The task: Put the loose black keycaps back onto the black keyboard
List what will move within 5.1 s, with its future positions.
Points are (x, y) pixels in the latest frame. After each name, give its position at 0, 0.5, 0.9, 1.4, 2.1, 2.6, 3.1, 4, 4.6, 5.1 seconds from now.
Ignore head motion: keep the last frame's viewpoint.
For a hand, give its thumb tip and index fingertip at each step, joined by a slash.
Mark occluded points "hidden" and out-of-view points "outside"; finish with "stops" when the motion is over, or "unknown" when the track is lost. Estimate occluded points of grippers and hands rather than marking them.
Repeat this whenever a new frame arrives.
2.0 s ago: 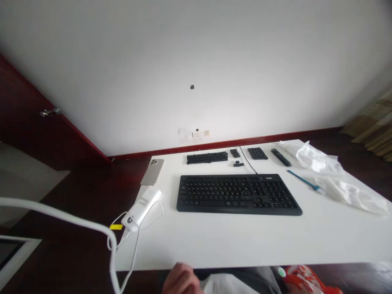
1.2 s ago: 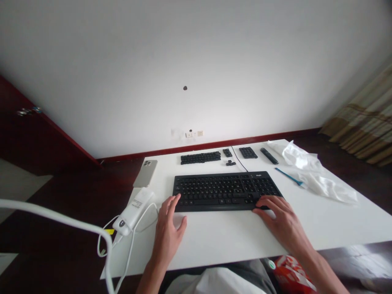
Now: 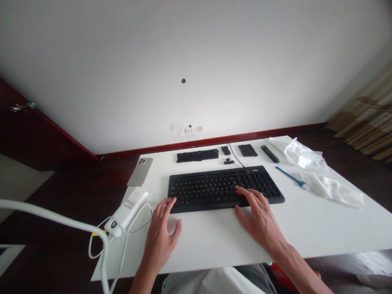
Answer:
small black keycap: hidden hidden hidden hidden hidden (177, 165) (176, 164) (176, 167) (176, 176) hidden
left hand: (177, 218)/(175, 198) (176, 183)/(174, 176) (167, 162)/(170, 159) (166, 162)/(170, 159) (167, 162)/(171, 160) (168, 163)/(171, 160) (175, 166)/(177, 163) (176, 166)/(176, 166) stops
right hand: (238, 205)/(237, 188) (238, 206)/(236, 191) (225, 188)/(219, 181) (184, 156)/(179, 158) (180, 160)/(175, 163) (182, 162)/(176, 163) (181, 164)/(176, 161) (176, 168)/(174, 167) (180, 178)/(175, 175) (181, 186)/(175, 187)

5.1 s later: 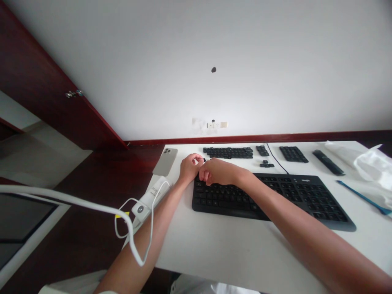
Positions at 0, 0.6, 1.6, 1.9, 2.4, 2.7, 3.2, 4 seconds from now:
right hand: (210, 183)/(202, 183) (209, 179)/(203, 183) (209, 182)/(204, 188) (209, 184)/(204, 187) (208, 184)/(202, 184) (208, 179)/(203, 184) (208, 182)/(202, 185) (210, 172)/(208, 168)

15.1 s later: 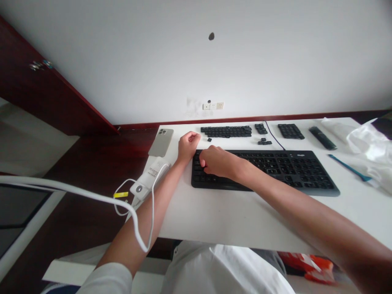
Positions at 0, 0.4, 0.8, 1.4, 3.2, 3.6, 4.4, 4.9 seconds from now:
left hand: (200, 136)/(199, 140) (200, 136)/(199, 140) (200, 136)/(200, 140) (201, 137)/(201, 141) (204, 176)/(211, 170) (203, 176)/(211, 168) (201, 174)/(208, 170) (201, 175)/(208, 167)
right hand: (209, 165)/(204, 168) (208, 163)/(205, 167) (209, 167)/(205, 168) (207, 168)/(206, 159) (224, 135)/(213, 133) (216, 139)/(208, 138) (219, 144)/(213, 146) (218, 145)/(211, 146)

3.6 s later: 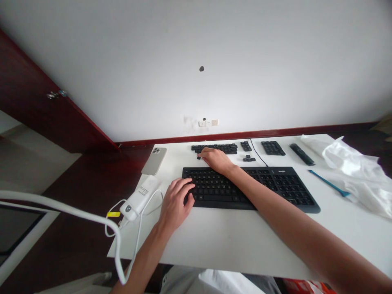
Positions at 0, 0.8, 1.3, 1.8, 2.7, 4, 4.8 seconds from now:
left hand: (189, 193)/(197, 186) (188, 192)/(195, 188) (188, 193)/(194, 185) (179, 170)/(181, 166) (183, 153)/(186, 151) (184, 154)/(187, 153) (187, 154)/(190, 154)
right hand: (204, 157)/(197, 157) (207, 162)/(202, 163) (206, 163)/(199, 163) (205, 161)/(199, 157) (200, 184)/(196, 184) (202, 182)/(196, 189) (199, 188)/(198, 179)

